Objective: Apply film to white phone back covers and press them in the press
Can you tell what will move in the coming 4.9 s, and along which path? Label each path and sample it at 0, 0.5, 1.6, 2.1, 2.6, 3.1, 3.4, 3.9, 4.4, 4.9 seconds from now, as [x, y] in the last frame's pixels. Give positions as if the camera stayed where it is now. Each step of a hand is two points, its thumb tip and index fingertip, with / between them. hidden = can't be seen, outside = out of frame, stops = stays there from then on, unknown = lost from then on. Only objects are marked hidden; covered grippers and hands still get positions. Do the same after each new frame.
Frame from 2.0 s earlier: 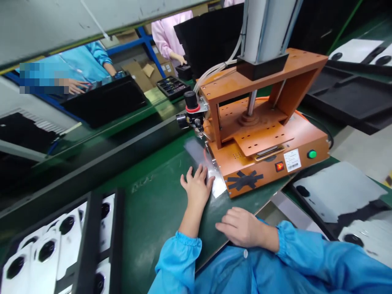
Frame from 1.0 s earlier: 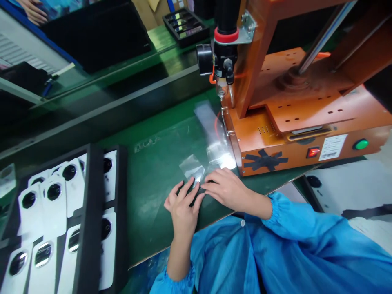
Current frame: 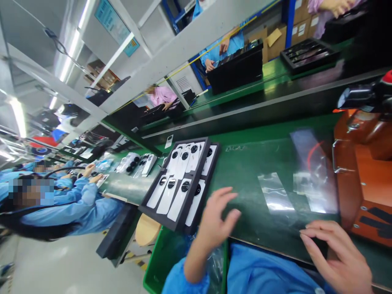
white phone back cover: [167, 196] hidden [283, 226] [283, 224] [283, 223] [282, 224] [283, 223] [281, 221] outside hidden
right hand: [303, 236]/[303, 233] [304, 234]/[303, 232] [289, 198]/[287, 201] [281, 202]/[281, 205] [283, 200]/[283, 204] [284, 200]/[284, 203] [283, 200]/[284, 203] [307, 245]/[287, 219] outside unknown

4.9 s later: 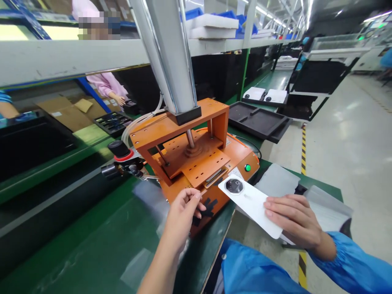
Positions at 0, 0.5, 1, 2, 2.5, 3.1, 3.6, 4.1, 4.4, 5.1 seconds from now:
white phone back cover: [215, 175] [215, 175] [216, 168] [232, 247] [224, 223] [265, 229] [313, 227] [269, 229] [269, 229] hidden
white phone back cover: [250, 203] [251, 195] [238, 174] [207, 170] [211, 174] stops
clear plastic film sheet: [138, 270] [138, 270] [138, 270] [138, 270] [138, 270] [138, 270] [138, 270] [138, 270] [141, 268] [132, 264]
left hand: [202, 192]/[200, 196] [207, 190]/[201, 188] [214, 169]/[216, 169] [218, 265]/[224, 270] [211, 239]/[211, 247] [251, 272]/[248, 252] [258, 288]/[258, 272] outside/[232, 293] outside [142, 283]/[142, 270]
right hand: [279, 219]/[265, 218] [280, 211]/[265, 208] [254, 185]/[245, 182] [210, 186]/[205, 172] [256, 177]/[248, 168] [268, 232]/[264, 232] [320, 231]/[316, 230] [252, 250]/[247, 248] [158, 277]/[152, 281] [142, 279]/[139, 278]

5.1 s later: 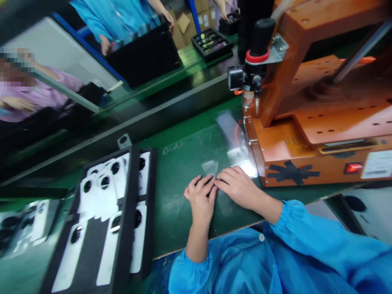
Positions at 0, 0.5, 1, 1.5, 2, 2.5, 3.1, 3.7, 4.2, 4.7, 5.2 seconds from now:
white phone back cover: [109, 249] [109, 249] [115, 244] [60, 274] [226, 203] [228, 201] [228, 200] [227, 200] [226, 203] [290, 223] outside
clear plastic film sheet: [210, 171] [225, 179] [215, 176] stops
left hand: [215, 186]/[216, 179] [218, 199]/[215, 171] [119, 237]/[103, 242] [66, 269]/[68, 261] [219, 216]/[195, 197] [238, 226]/[232, 210] [237, 226]/[231, 210] [237, 227]/[231, 211] [234, 231]/[231, 215] unknown
right hand: [219, 185]/[216, 183] [247, 198]/[247, 197] [242, 199]/[241, 202] [242, 204]/[242, 204] [226, 177]/[225, 181] [223, 181]/[223, 184] [222, 180]/[223, 184] [221, 183]/[222, 183] [247, 230]/[230, 216] [346, 267]/[313, 242] outside

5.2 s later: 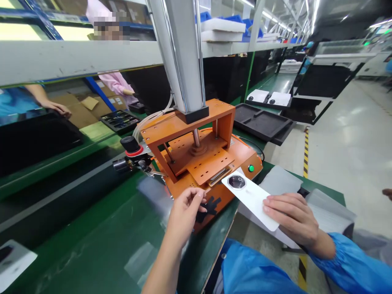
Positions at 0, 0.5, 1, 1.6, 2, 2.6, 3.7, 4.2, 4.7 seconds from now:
white phone back cover: [218, 176] [218, 176] [218, 176] [216, 170] [217, 175] [241, 254] [252, 242] [311, 228] [293, 218]
white phone back cover: [250, 198] [251, 196] [253, 195] [253, 189] [237, 170] [209, 168] [216, 174] stops
left hand: [204, 190]/[205, 193] [206, 190]/[206, 195] [209, 189]/[209, 194] [215, 173]/[211, 173] [216, 182]/[217, 181] [225, 277]/[232, 284] [233, 264]/[240, 257] [258, 287]/[257, 266] [176, 282]/[183, 277]
right hand: [280, 216]/[265, 211] [278, 213]/[265, 208] [277, 210]/[266, 206] [276, 204]/[264, 200] [250, 179]/[241, 177] [214, 171]/[209, 169] [264, 251]/[249, 226] [312, 231]/[315, 232] [259, 253]/[265, 252]

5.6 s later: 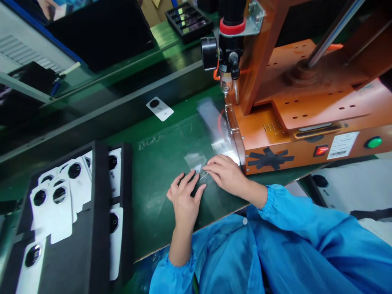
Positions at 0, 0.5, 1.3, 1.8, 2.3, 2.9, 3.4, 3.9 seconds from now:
white phone back cover: [160, 109] [160, 109] [160, 109] [172, 100] [166, 103] [199, 195] [198, 195] [198, 192]
clear plastic film sheet: [197, 167] [196, 165] [212, 163] stops
left hand: [201, 184]/[198, 175] [200, 183]/[201, 178] [205, 174]/[199, 159] [184, 99]/[176, 98] [167, 102]/[160, 101] [204, 217]/[192, 197] [215, 217]/[209, 201] [217, 215]/[209, 200]
right hand: [207, 170]/[204, 171] [203, 182]/[202, 181] [234, 201]/[232, 202] [239, 202]/[236, 203] [241, 197]/[236, 201] [218, 190]/[216, 194] [200, 167]/[200, 170] [196, 173]/[198, 177]

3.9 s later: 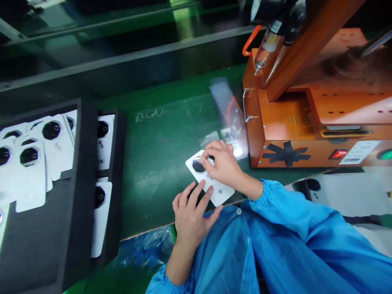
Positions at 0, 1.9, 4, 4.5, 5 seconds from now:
white phone back cover: [343, 128] [343, 128] [285, 212] [297, 201] [289, 183]
white phone back cover: [209, 177] [344, 207] [340, 116] [341, 123] [341, 123]
left hand: [217, 204]/[212, 189] [256, 186]/[260, 168] [283, 216]/[275, 229] [282, 197]/[282, 202] [279, 188]/[279, 192]
right hand: [203, 159]/[203, 162] [368, 244]/[341, 227] [347, 121]/[329, 115] [360, 166]/[378, 150] [380, 179]/[390, 162]

